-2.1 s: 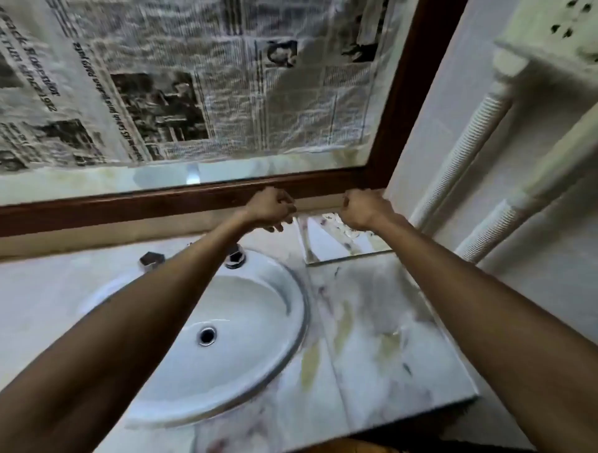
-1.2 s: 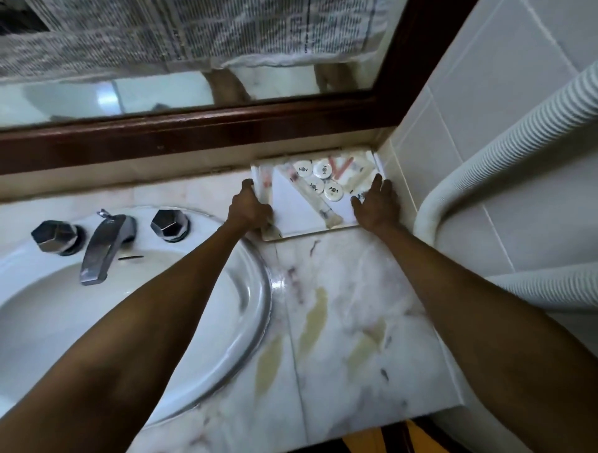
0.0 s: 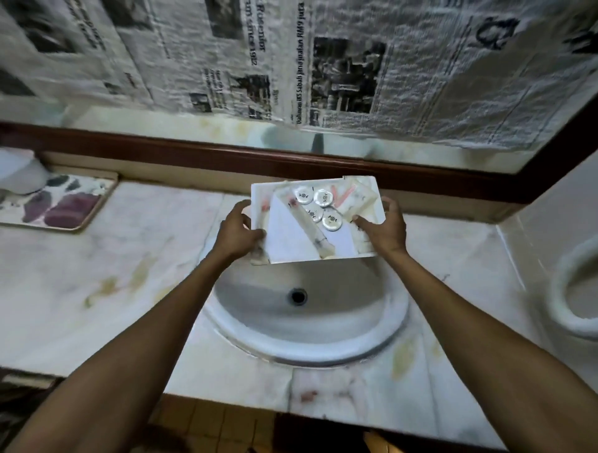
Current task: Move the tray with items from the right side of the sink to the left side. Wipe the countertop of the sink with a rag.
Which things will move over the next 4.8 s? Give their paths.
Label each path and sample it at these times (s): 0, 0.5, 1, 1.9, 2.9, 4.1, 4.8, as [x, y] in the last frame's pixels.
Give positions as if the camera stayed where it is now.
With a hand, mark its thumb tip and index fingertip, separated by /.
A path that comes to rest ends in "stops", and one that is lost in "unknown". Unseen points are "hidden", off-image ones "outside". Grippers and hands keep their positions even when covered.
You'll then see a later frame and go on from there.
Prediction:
white tray of toiletries: [316, 219] [153, 246] [37, 271] outside outside outside outside
pink rag: [72, 210] [72, 210] [72, 210] [72, 210] [72, 210] [71, 196] [139, 203]
left hand: [263, 232]/[251, 203] [81, 279]/[65, 248] outside outside outside [62, 191]/[57, 176] [144, 209]/[152, 197]
right hand: [353, 219]/[378, 203] [183, 236]/[212, 210] [64, 246]/[87, 220] outside outside [126, 212]/[141, 201] [212, 224]/[235, 222]

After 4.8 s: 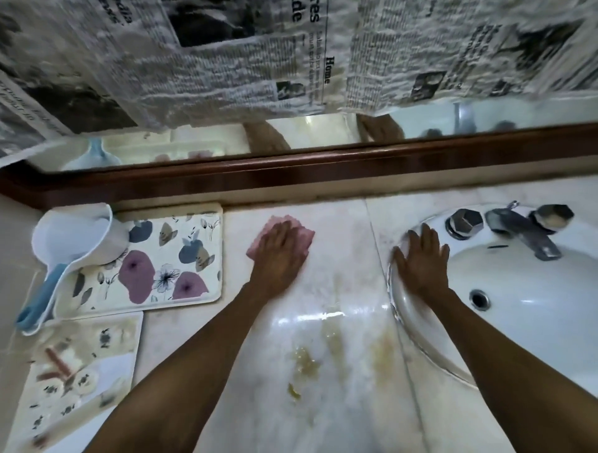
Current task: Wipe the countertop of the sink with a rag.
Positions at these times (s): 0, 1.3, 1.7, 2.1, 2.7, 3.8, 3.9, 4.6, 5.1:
pink rag: [280, 240] [375, 228] [322, 218] [322, 263] [328, 291] [342, 257] [350, 270] [396, 370] [391, 354]
left hand: [304, 249]/[297, 228] [389, 244]/[392, 225] [343, 231]/[349, 211] [335, 272]/[349, 262] [339, 313]/[350, 291] [364, 275]/[363, 252] [368, 292]/[373, 268] [425, 404]/[423, 367] [423, 382]/[414, 345]
right hand: [398, 248]/[412, 236] [421, 242]/[420, 231] [419, 243]/[421, 232] [418, 252]/[423, 237] [418, 276]/[425, 258] [419, 274]/[423, 258] [419, 275]/[423, 258] [424, 286]/[424, 266] [428, 293]/[423, 274]

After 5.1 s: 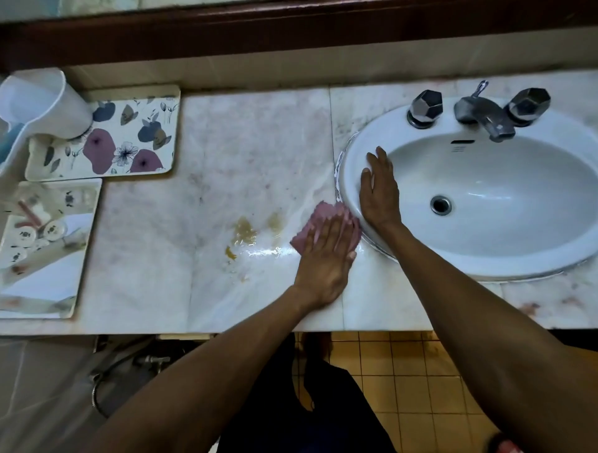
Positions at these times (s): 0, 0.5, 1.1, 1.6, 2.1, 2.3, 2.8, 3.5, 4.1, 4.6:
pink rag: [326, 230] [274, 161] [215, 256] [209, 269] [264, 239] [201, 241] [220, 270] [139, 260] [142, 247] [108, 260]
left hand: [348, 251]/[346, 220] [287, 174]/[292, 160] [236, 273]/[240, 246] [224, 288]/[230, 261] [279, 259]/[289, 234] [221, 256]/[226, 232] [235, 290]/[246, 264] [161, 271]/[161, 245] [160, 263]/[166, 239] [129, 270]/[124, 246]
right hand: [368, 172]/[370, 158] [368, 172]/[371, 156] [307, 194]/[311, 173] [308, 196]/[310, 175] [311, 195]/[311, 177] [312, 196]/[311, 177] [311, 196]/[311, 178] [240, 192]/[242, 176] [228, 196]/[234, 182] [200, 201]/[213, 182]

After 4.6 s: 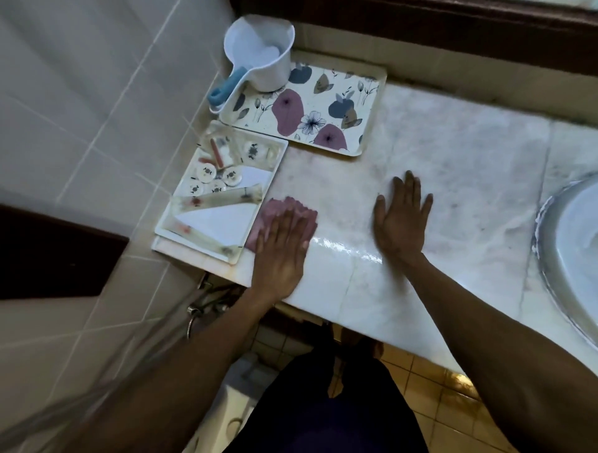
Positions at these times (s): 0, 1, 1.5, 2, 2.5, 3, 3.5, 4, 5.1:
pink rag: [282, 225] [396, 304] [527, 320] [478, 298] [573, 370] outside outside outside outside
left hand: [300, 242]/[298, 216] [416, 327]/[431, 298] [567, 332]/[556, 296] [510, 303]/[502, 272] outside outside outside outside outside
right hand: [384, 198]/[399, 182] [544, 285]/[540, 260] outside outside outside outside outside outside outside

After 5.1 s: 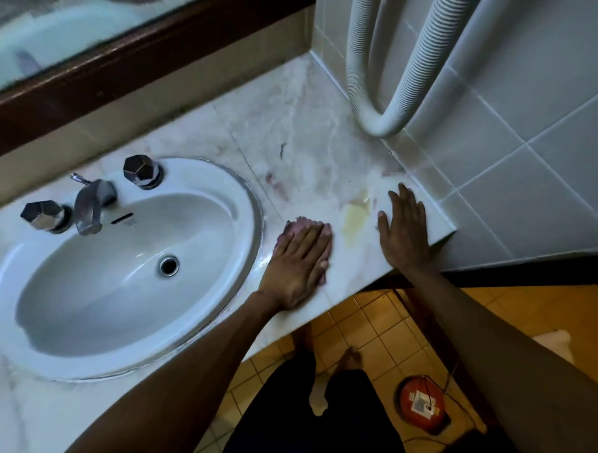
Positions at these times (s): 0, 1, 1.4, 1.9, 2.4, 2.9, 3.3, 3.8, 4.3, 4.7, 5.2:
pink rag: [303, 246] [333, 204] [331, 230] [399, 219] [401, 200] [289, 171] [266, 158] [209, 120] [284, 74] [287, 68] [271, 83]
left hand: [321, 263]/[324, 232] [355, 208]/[344, 182] [350, 243]/[350, 216] [418, 240]/[420, 212] [428, 216]/[423, 190] [311, 175]/[304, 153] [288, 157]/[275, 137] [234, 116]/[217, 102] [301, 78]/[302, 60] [305, 70]/[307, 52] [286, 97]/[293, 77]
right hand: [385, 214]/[393, 194] [420, 248]/[417, 225] [436, 250]/[433, 231] [450, 263]/[448, 230] [448, 251]/[440, 228] [385, 210]/[378, 196] [326, 159]/[326, 145] [302, 128]/[303, 115] stops

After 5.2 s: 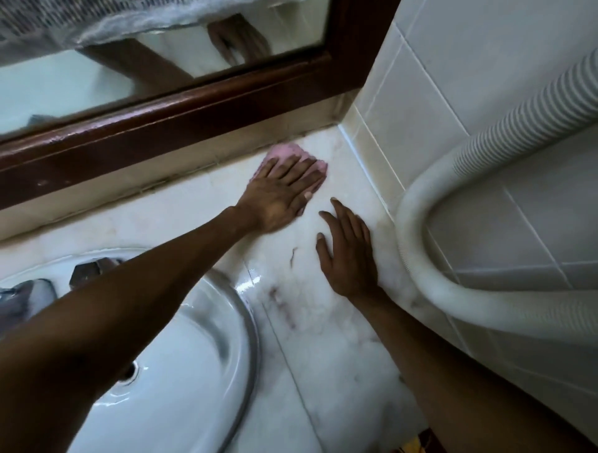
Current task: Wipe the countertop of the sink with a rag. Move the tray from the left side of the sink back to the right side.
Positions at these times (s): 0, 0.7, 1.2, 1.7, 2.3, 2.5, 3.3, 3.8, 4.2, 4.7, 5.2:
pink rag: [291, 170] [277, 278] [276, 445] outside outside outside outside outside outside outside outside
left hand: [307, 192]/[318, 166] [306, 291]/[295, 258] outside/[299, 415] outside outside outside outside outside outside outside outside
right hand: [324, 235]/[325, 213] [334, 267]/[333, 239] [354, 374]/[348, 348] outside outside outside outside outside outside outside outside

